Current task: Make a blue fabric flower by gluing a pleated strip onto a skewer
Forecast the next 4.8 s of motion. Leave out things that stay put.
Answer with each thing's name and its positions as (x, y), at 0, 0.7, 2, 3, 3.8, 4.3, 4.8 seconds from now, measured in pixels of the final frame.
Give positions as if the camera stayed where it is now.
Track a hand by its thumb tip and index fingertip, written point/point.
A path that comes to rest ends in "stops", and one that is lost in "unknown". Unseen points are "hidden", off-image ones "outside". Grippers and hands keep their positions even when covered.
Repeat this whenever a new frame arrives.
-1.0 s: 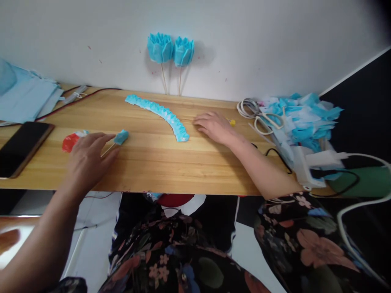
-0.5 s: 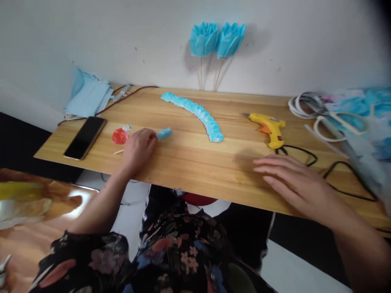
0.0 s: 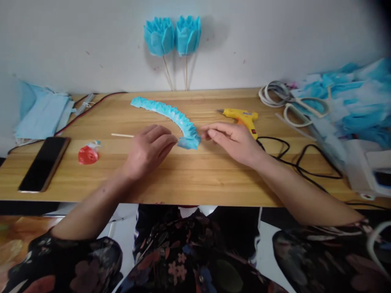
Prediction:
wooden skewer with blue fabric tip: (161, 140) (175, 148) (177, 147) (177, 148) (175, 147) stops
left hand: (175, 141)/(176, 143) (181, 152)/(185, 152) (180, 150)/(188, 147) (182, 149)/(187, 148) (184, 146)/(189, 145) (185, 145)/(187, 150) (183, 146)/(189, 147)
right hand: (207, 132)/(197, 131) (211, 137)/(202, 137) (212, 143)/(200, 140) (212, 143)/(202, 138) (204, 149)/(190, 132) (203, 146)/(190, 134) (223, 126)/(211, 112)

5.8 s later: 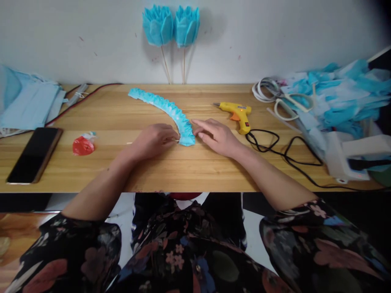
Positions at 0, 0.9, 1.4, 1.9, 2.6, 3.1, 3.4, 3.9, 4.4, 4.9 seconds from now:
wooden skewer with blue fabric tip: (167, 142) (167, 140) (167, 139) (166, 140) (165, 140) (166, 140) (159, 141) stops
yellow hot glue gun: (238, 112) (238, 112) (238, 112) (238, 112) (238, 112) (238, 112) (238, 112) (238, 112) (238, 108) (206, 88)
translucent white glue stick: (283, 122) (283, 122) hidden hidden hidden hidden hidden hidden hidden (235, 94)
right hand: (201, 133)/(188, 121) (196, 136)/(182, 125) (292, 89)/(305, 73) (275, 106)/(277, 85) (273, 113)/(275, 111) (272, 117)/(271, 115) (269, 114)/(265, 112) (236, 123)/(243, 125) (246, 111)/(244, 120) (226, 93)/(218, 96)

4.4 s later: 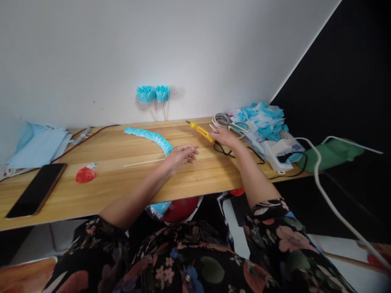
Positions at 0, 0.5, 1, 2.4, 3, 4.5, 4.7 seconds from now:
yellow hot glue gun: (204, 133) (179, 124) (179, 130) (179, 131) (171, 126) stops
translucent white glue stick: hidden (194, 126) (214, 124) (209, 127) (199, 118) (200, 119) (192, 116)
left hand: (198, 147)/(198, 147) (185, 125)/(181, 126) (180, 134)/(180, 133) (186, 138)/(179, 131) (179, 132)/(172, 128) (181, 133)/(175, 130) (178, 132)/(172, 131)
right hand: (210, 135)/(211, 141) (190, 126)/(187, 128) (226, 115)/(209, 128) (198, 129)/(199, 130) (205, 120)/(205, 122) (205, 119)/(207, 122) (203, 119)/(202, 123)

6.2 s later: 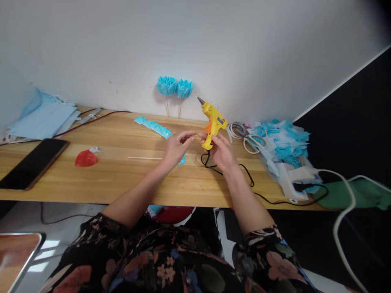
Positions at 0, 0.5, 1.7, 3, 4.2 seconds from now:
yellow hot glue gun: (214, 120) (210, 121) (225, 117) (215, 129) (212, 129)
translucent white glue stick: (229, 133) (228, 133) (240, 131) hidden hidden
left hand: (195, 137)/(196, 135) (194, 138)/(199, 138) (188, 129)/(191, 132) (207, 147)/(202, 150) (210, 145)/(202, 148)
right hand: (211, 134)/(207, 131) (208, 136)/(204, 134) (220, 130)/(221, 129) (216, 128)/(205, 136) (213, 128)/(201, 134)

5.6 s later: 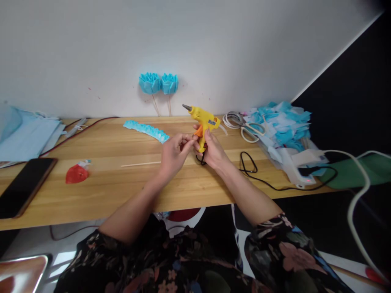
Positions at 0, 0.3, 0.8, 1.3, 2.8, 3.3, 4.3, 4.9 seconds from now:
yellow hot glue gun: (205, 121) (214, 117) (216, 115) (214, 117) (199, 128) (205, 122) (191, 135) (196, 131)
translucent white glue stick: (224, 129) (231, 132) hidden hidden (224, 129) (219, 130) (205, 130) (213, 131)
left hand: (196, 139)/(192, 144) (195, 142)/(190, 147) (178, 151)/(177, 168) unknown
right hand: (204, 124)/(194, 126) (212, 118)/(204, 123) (217, 117)/(209, 121) (212, 119)/(207, 122) (194, 138)/(187, 134) (204, 125)/(195, 127) (196, 142)/(185, 152) (198, 135)/(185, 142)

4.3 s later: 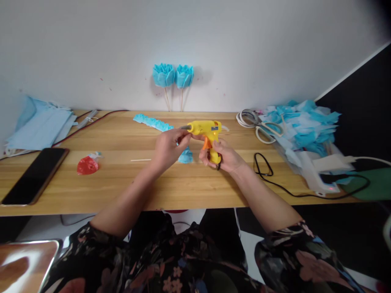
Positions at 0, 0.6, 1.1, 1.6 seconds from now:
yellow hot glue gun: (208, 133) (213, 128) (220, 119) (218, 121)
translucent white glue stick: (225, 128) (232, 129) (240, 133) (242, 132)
left hand: (187, 136)/(188, 144) (177, 133)/(179, 138) (195, 143)/(199, 144) (193, 141)/(197, 144)
right hand: (214, 141)/(199, 150) (215, 133)/(198, 139) (219, 122)/(205, 122) (216, 126)/(203, 126)

